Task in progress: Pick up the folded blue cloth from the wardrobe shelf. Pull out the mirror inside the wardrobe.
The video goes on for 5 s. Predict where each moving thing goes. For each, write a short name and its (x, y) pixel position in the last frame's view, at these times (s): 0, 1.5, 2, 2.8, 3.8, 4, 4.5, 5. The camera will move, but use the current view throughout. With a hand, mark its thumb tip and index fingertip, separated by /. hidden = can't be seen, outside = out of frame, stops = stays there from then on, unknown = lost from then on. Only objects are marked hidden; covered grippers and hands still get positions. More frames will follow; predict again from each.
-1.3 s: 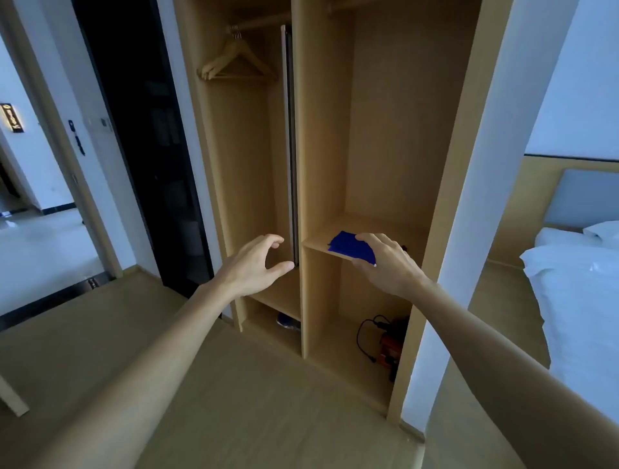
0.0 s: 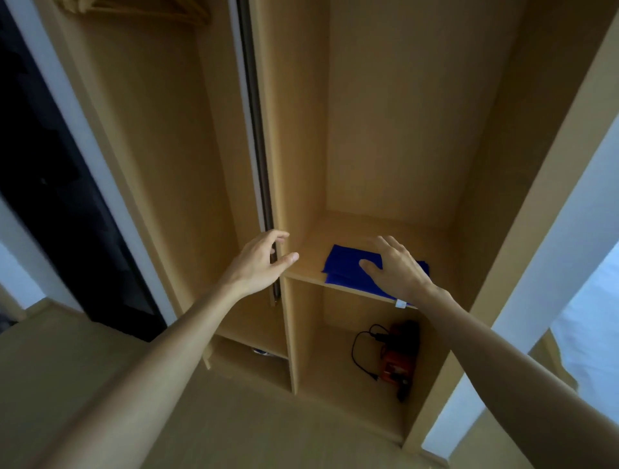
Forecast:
blue cloth: (360, 270) (376, 274) (367, 264) (373, 200) (369, 176) (364, 173) (339, 186) (288, 202)
left hand: (296, 252)/(288, 232) (365, 261)/(367, 252) (380, 254)/(376, 256) (367, 176)/(377, 177) (354, 161)/(355, 156) (350, 158)/(350, 155) (332, 160)/(334, 159) (282, 177)/(287, 175)
right hand: (363, 260)/(365, 239) (395, 274)/(405, 263) (394, 249)/(391, 249) (408, 195)/(392, 204) (392, 159)/(380, 168) (385, 153)/(375, 161) (362, 171)/(360, 178) (318, 181)/(320, 178)

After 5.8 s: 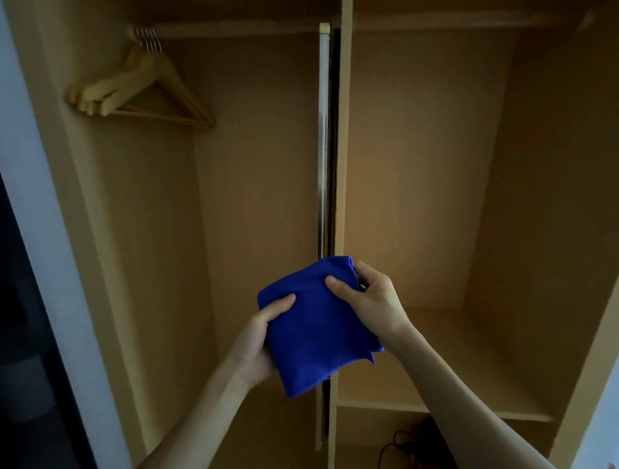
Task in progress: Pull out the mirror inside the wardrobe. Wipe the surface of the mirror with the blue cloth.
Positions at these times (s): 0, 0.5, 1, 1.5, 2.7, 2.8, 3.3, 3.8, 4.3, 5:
blue cloth: (317, 324) (239, 275) (226, 256) (225, 261) (257, 259) (259, 257) (288, 263) (291, 263) (295, 261) (313, 207)
tall framed mirror: (324, 247) (324, 247) (319, 252) (317, 253) (322, 249) (323, 254) (332, 265) (323, 264) (324, 258) (294, 230)
left hand: (302, 299)/(312, 296) (224, 248)/(244, 251) (206, 229)/(229, 232) (204, 232)/(229, 236) (237, 225)/(255, 225) (240, 224)/(256, 223) (263, 223)/(290, 224) (267, 224)/(291, 228) (269, 221)/(291, 225) (296, 145)/(306, 143)
right hand: (330, 276)/(329, 267) (286, 237)/(290, 235) (318, 235)/(327, 225) (312, 239)/(319, 237) (343, 262)/(343, 285) (349, 264)/(350, 288) (417, 257)/(403, 287) (431, 236)/(409, 252) (424, 227)/(426, 236) (321, 178)/(317, 184)

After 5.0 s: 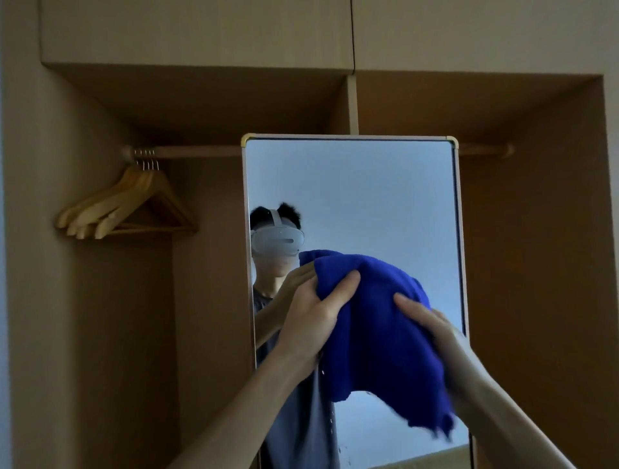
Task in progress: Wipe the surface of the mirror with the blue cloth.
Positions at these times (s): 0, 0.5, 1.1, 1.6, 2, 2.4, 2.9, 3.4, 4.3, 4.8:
blue cloth: (381, 338) (428, 202) (413, 164) (364, 155) (284, 158) (312, 157) (345, 162) (406, 164) (452, 222) (451, 222)
tall framed mirror: (360, 372) (360, 372) (362, 346) (364, 332) (363, 330) (362, 328) (358, 331) (354, 332) (351, 343) (352, 349)
left hand: (359, 275)/(365, 271) (313, 190)/(314, 181) (245, 157)/(256, 157) (239, 158)/(254, 166) unknown
right hand: (384, 306)/(368, 307) (439, 157)/(435, 169) (391, 139)/(404, 138) (314, 138)/(328, 125) (241, 153)/(237, 118) (269, 140)/(279, 115) (322, 161)/(328, 115) (369, 136)/(392, 136) (445, 188)/(448, 200) (450, 180)/(449, 195)

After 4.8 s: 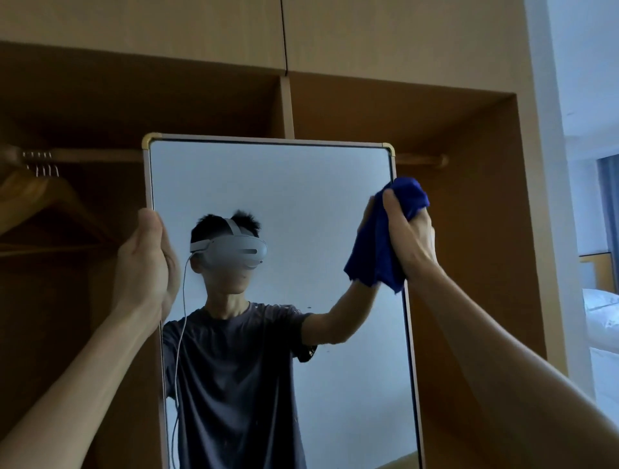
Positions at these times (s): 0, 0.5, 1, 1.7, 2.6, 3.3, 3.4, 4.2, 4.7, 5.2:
blue cloth: (390, 232) (395, 297) (369, 210) (370, 201) (290, 181) (250, 186) (229, 209) (242, 256) (282, 270) (282, 348)
tall framed mirror: (288, 382) (290, 377) (292, 376) (286, 363) (288, 367) (292, 359) (291, 358) (290, 356) (287, 357) (287, 362)
left hand: (143, 209)/(167, 235) (145, 207)/(182, 231) (143, 245)/(176, 272) (146, 246)/(162, 297) (146, 249)/(157, 300) (154, 264)/(174, 259) (156, 264)/(188, 261) (141, 311)/(193, 304) (146, 312)/(193, 315) (164, 300)/(171, 329)
right hand: (387, 189)/(388, 204) (393, 261)/(390, 285) (347, 179)/(387, 158) (352, 187)/(369, 155) (236, 162)/(272, 126) (199, 180)/(219, 139) (176, 213)/(194, 167) (199, 269)/(207, 219) (250, 275)/(258, 234) (270, 378)/(249, 345)

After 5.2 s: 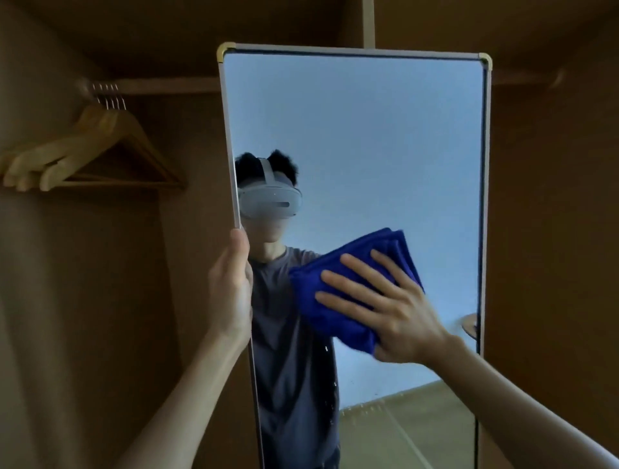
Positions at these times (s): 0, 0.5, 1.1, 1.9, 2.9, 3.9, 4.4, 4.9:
blue cloth: (356, 287) (371, 224) (444, 200) (459, 209) (436, 329) (424, 360) (336, 401) (311, 298)
tall framed mirror: (366, 300) (361, 299) (359, 291) (360, 292) (367, 287) (356, 283) (358, 278) (361, 277)
left hand: (239, 227)/(246, 259) (239, 229)/(243, 269) (240, 226)/(255, 262) (236, 224)/(251, 260) (244, 263)/(265, 302) (240, 267)/(262, 263) (246, 268)/(249, 262) (227, 275)/(275, 276)
right hand: (342, 315)/(321, 281) (332, 237)/(343, 190) (423, 179)/(447, 151) (456, 172)/(495, 143) (397, 339)/(422, 300) (401, 347)/(418, 316) (314, 435)/(303, 395) (275, 310)/(284, 269)

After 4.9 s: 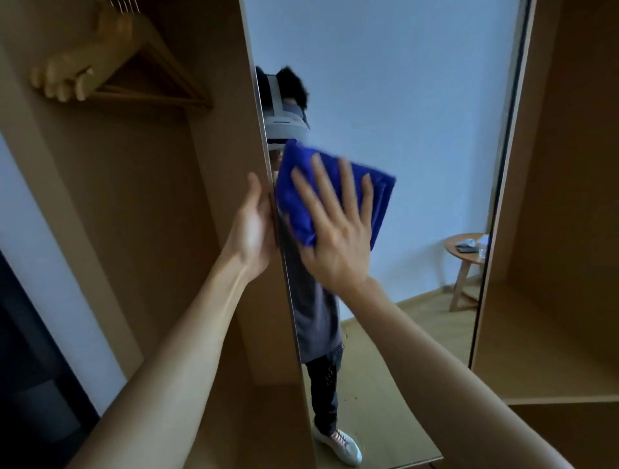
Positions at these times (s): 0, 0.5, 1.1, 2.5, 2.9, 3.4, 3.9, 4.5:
blue cloth: (332, 198) (364, 233) (357, 330) (341, 376) (370, 321) (385, 386) (388, 374) (447, 323)
tall framed mirror: (384, 179) (388, 182) (387, 181) (389, 295) (389, 330) (385, 337) (386, 318) (385, 321)
left hand: (251, 176)/(298, 181) (263, 209)/(300, 214) (275, 233)/(279, 241) (273, 314)/(296, 292) (273, 345)/(316, 344) (299, 366)/(297, 341) (294, 355)/(295, 333) (293, 356)/(300, 334)
right hand: (297, 209)/(304, 170) (341, 245)/(337, 201) (363, 358)/(331, 328) (335, 387)/(311, 366) (335, 326)/(343, 287) (372, 385)/(362, 372) (360, 378)/(356, 362) (424, 316)/(438, 287)

